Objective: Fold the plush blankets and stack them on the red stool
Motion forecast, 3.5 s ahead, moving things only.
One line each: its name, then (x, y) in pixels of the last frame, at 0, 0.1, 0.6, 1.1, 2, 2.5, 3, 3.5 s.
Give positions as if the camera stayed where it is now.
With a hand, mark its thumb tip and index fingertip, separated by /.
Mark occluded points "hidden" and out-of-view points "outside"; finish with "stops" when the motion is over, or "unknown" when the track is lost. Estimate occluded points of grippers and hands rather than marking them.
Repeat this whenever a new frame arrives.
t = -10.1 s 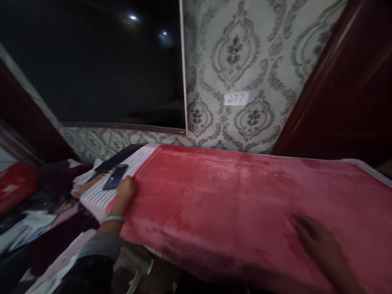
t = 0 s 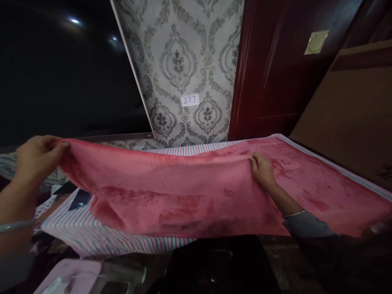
pink plush blanket: (227, 192) (229, 189) (239, 161) (222, 163) (203, 182) (205, 186) (212, 184) (213, 177)
left hand: (65, 143)/(63, 144) (69, 142)/(66, 142) (71, 125)/(77, 124) (65, 116)/(66, 116) (121, 151)/(120, 152) (133, 161)/(131, 162) (129, 168)/(125, 167) (111, 197)/(110, 197)
right hand: (250, 159)/(246, 159) (262, 148)/(258, 148) (313, 100)/(311, 99) unknown

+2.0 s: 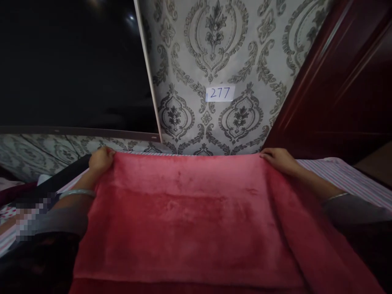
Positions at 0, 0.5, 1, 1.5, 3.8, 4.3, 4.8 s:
pink plush blanket: (227, 220) (223, 219) (236, 223) (248, 228) (283, 248) (247, 224) (232, 203)
left hand: (113, 153)/(113, 153) (129, 166)/(127, 166) (122, 177)/(118, 174) (84, 228)/(83, 224) (69, 243)/(62, 242) unknown
right hand: (261, 156)/(257, 158) (249, 170)/(249, 173) (248, 174)/(247, 172) (259, 272)/(245, 245) (293, 291)/(270, 261) outside outside

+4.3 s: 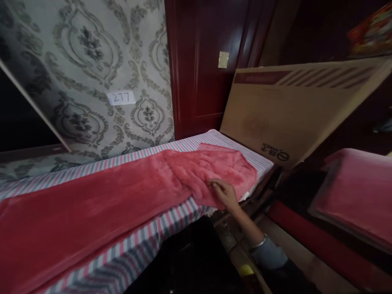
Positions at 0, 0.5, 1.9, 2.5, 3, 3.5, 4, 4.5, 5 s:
pink plush blanket: (156, 184) (160, 181) (132, 197) (120, 200) (114, 206) (110, 209) (105, 210) (106, 209) (111, 210)
right hand: (214, 184)/(208, 182) (253, 162)/(253, 157) (155, 207)/(150, 201) (195, 162)/(195, 165) unknown

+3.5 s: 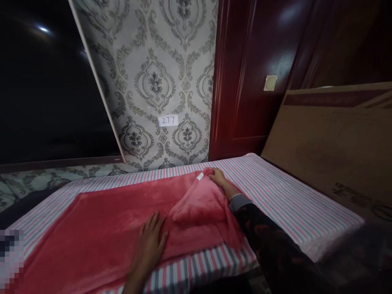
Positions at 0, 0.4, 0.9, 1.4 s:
pink plush blanket: (144, 222) (145, 228) (146, 229) (149, 230)
left hand: (162, 231)/(164, 218) (163, 229)/(164, 218) (223, 252)/(221, 238) (216, 250)/(218, 249)
right hand: (209, 175)/(208, 173) (212, 191)/(209, 186) (224, 246)/(218, 235) (225, 237)/(217, 235)

